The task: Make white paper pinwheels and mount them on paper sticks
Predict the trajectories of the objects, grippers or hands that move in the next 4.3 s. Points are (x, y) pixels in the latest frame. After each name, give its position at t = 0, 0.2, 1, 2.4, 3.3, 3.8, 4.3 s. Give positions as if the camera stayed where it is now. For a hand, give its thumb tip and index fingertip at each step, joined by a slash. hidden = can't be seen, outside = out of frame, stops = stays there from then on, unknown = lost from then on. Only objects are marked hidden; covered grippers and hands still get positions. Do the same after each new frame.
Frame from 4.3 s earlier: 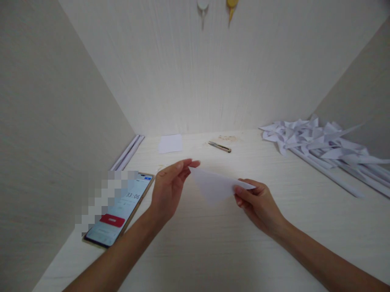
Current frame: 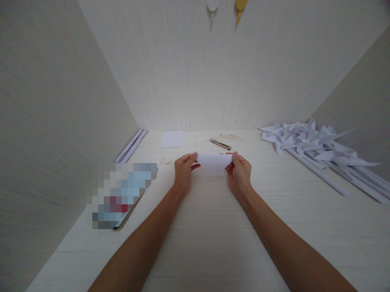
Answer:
left hand: (199, 153)/(199, 158) (195, 152)/(194, 157) (202, 149)/(206, 156) (187, 149)/(186, 152) (207, 156)/(206, 159) (198, 153)/(197, 159) (205, 155)/(203, 159)
right hand: (233, 149)/(228, 155) (232, 149)/(226, 156) (226, 150)/(224, 157) (221, 158)/(229, 159) (224, 154)/(228, 156) (240, 149)/(242, 151) (229, 153)/(228, 155)

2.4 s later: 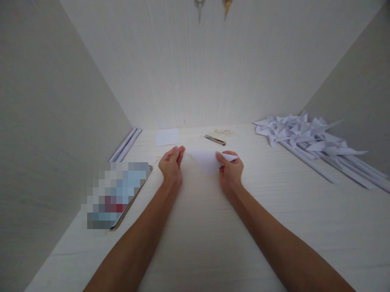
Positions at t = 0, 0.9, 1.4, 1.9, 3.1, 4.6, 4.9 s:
creased white paper square: (210, 160) (210, 161) (203, 158) (208, 159) (199, 167) stops
left hand: (181, 146)/(180, 149) (200, 152)/(200, 155) (192, 150)/(191, 155) (199, 152)/(198, 155) (203, 158)/(202, 163) (204, 156)/(206, 159) (200, 153)/(203, 157)
right hand: (215, 154)/(223, 154) (218, 149)/(222, 151) (234, 144)/(235, 146) (222, 148)/(222, 150) (204, 166)/(208, 173) (206, 160)/(210, 168) (204, 159)/(207, 165)

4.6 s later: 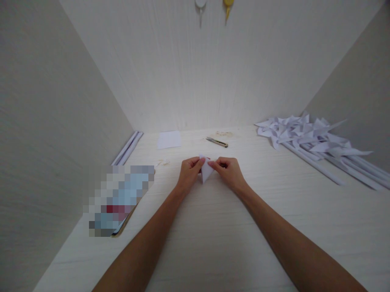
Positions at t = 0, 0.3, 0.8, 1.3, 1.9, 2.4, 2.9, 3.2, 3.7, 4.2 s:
creased white paper square: (205, 169) (204, 167) (205, 163) (207, 163) (203, 163) (199, 159) (194, 159) (187, 157) stops
metal thread snips: (218, 142) (218, 142) (218, 142) (218, 142) (218, 142) (218, 142) (218, 142) (218, 142) (214, 140) (216, 161)
left hand: (208, 158)/(210, 162) (203, 155)/(206, 160) (202, 154)/(206, 155) (202, 154)/(205, 156) (196, 152)/(200, 154) (191, 150)/(195, 152) (200, 151)/(201, 154) (194, 150)/(196, 152) (195, 151)/(198, 153) (200, 154)/(201, 156)
right hand: (209, 162)/(214, 171) (208, 162)/(210, 168) (208, 159)/(208, 161) (211, 157)/(211, 164) (203, 165)/(207, 178) (200, 170)/(205, 181) (198, 174)/(203, 182) (218, 145)/(218, 145) (219, 142)/(215, 142) (215, 156)/(216, 158)

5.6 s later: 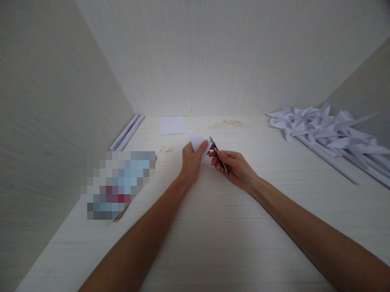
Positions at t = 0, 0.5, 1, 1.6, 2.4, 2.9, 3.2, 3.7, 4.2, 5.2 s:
creased white paper square: (199, 144) (199, 143) (199, 143) (199, 143) (199, 144) (200, 145) (213, 148) (218, 151) (218, 154) (225, 143)
metal thread snips: (219, 155) (219, 155) (218, 155) (218, 156) (218, 155) (227, 149) (237, 146) (239, 146) (235, 148) (244, 143)
left hand: (209, 141)/(208, 144) (208, 141)/(208, 143) (209, 141)/(209, 143) (209, 141)/(210, 143) (209, 141)/(208, 144) (209, 142)/(209, 143) (220, 151)/(224, 142) (224, 154)/(229, 148) (224, 166)/(227, 162) (210, 144)/(214, 142)
right hand: (215, 152)/(210, 156) (214, 152)/(211, 156) (215, 152)/(211, 156) (214, 153)/(211, 158) (215, 152)/(211, 158) (225, 144)/(221, 148) (227, 143)/(226, 148) (227, 146)/(226, 150) (224, 149)/(224, 157) (228, 151)/(233, 147)

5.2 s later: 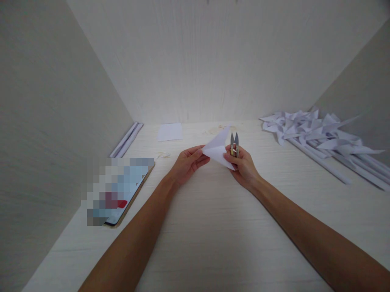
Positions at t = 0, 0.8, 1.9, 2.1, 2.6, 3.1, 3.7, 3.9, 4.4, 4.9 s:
creased white paper square: (219, 148) (220, 149) (215, 158) (214, 157) (218, 154) (218, 152) (208, 151) (208, 149) (204, 148) (204, 152)
metal thread snips: (235, 148) (235, 148) (233, 150) (226, 152) (242, 149) (247, 146) (240, 147) (239, 149) (234, 151) (234, 151)
left hand: (204, 150)/(208, 148) (205, 151)/(210, 149) (215, 160)/(212, 164) (211, 161)/(207, 165) (211, 154)/(203, 163) (208, 149)/(208, 153) (184, 138)/(195, 144) (198, 142)/(202, 144) (200, 145)/(200, 144) (201, 146)/(199, 148)
right hand: (222, 155)/(227, 151) (224, 153)/(228, 150) (216, 155)/(223, 152) (208, 168)/(218, 150) (228, 149)/(233, 153) (232, 146)/(242, 154) (224, 154)/(235, 158) (221, 154)/(231, 158) (222, 155)/(226, 160) (222, 153)/(228, 161)

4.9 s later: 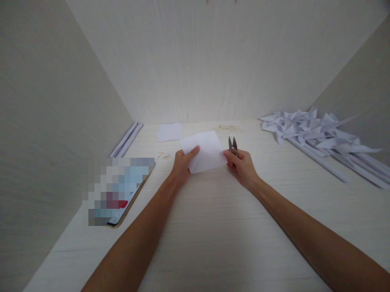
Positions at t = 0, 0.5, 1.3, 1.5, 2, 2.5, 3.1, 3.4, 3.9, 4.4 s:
creased white paper square: (204, 152) (213, 138) (212, 140) (201, 134) (195, 119) (202, 120) stops
metal thread snips: (234, 150) (239, 148) (235, 150) (237, 148) (229, 150) (215, 157) stops
left hand: (201, 146)/(199, 147) (201, 144)/(203, 146) (209, 149)/(207, 148) (203, 144)/(200, 145) (203, 137)/(197, 142) (205, 136)/(200, 142) (206, 138)/(204, 141) stops
right hand: (223, 152)/(228, 160) (222, 151)/(234, 159) (219, 152)/(230, 160) (222, 150)/(227, 155) (217, 152)/(219, 155) (214, 156)/(207, 157) (215, 156)/(211, 159) stops

